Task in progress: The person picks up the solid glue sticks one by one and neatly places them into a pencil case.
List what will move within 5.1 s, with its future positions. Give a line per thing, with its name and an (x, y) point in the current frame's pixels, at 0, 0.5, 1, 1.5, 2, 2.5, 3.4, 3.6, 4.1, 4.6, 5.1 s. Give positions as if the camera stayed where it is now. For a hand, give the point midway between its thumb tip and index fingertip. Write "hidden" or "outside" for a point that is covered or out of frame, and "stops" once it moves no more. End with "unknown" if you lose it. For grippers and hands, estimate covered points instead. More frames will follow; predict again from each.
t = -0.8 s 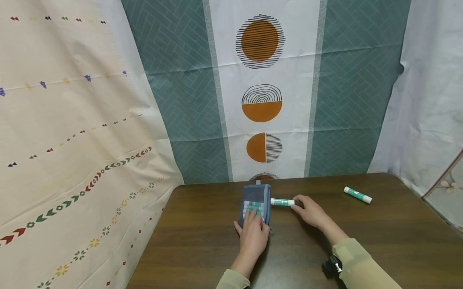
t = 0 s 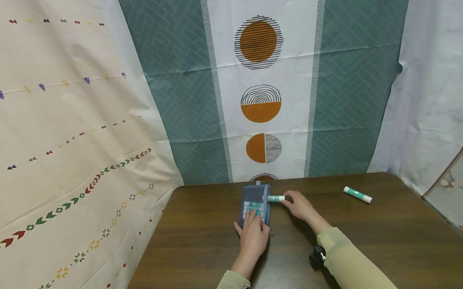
green and white glue stick: (273, 198) (267, 199) (263, 199) (258, 199) (256, 199) stops
right hand: (281, 200) (275, 200) (270, 201) (267, 200) (266, 200) (266, 201) (288, 195) (294, 193) (313, 192) (331, 193) (343, 191)

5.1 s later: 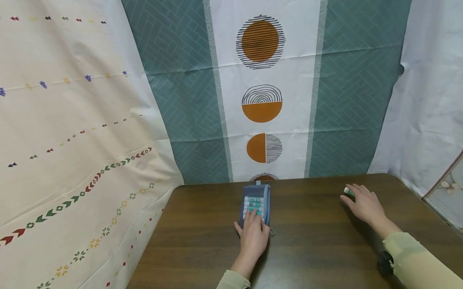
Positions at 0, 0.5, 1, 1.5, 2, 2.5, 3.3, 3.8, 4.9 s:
green and white glue stick: (357, 195) (357, 195) (357, 195) (358, 196) (359, 195) (359, 196) (357, 195) (347, 193) (313, 192)
right hand: (343, 192) (356, 192) (367, 195) (368, 199) (367, 201) (368, 201) (366, 200) (357, 199) (321, 198)

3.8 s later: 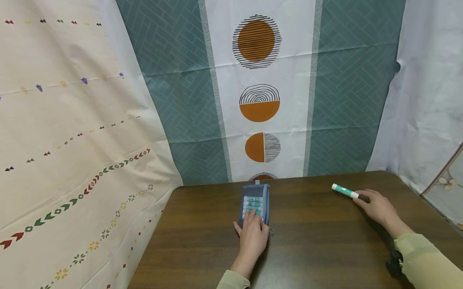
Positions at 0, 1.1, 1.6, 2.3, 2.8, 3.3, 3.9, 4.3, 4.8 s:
green and white glue stick: (345, 191) (312, 190) (298, 192) (284, 193) (276, 194) (269, 196) (263, 195) (261, 195) (259, 195)
right hand: (356, 196) (320, 196) (305, 196) (290, 197) (283, 197) (276, 198) (269, 197) stops

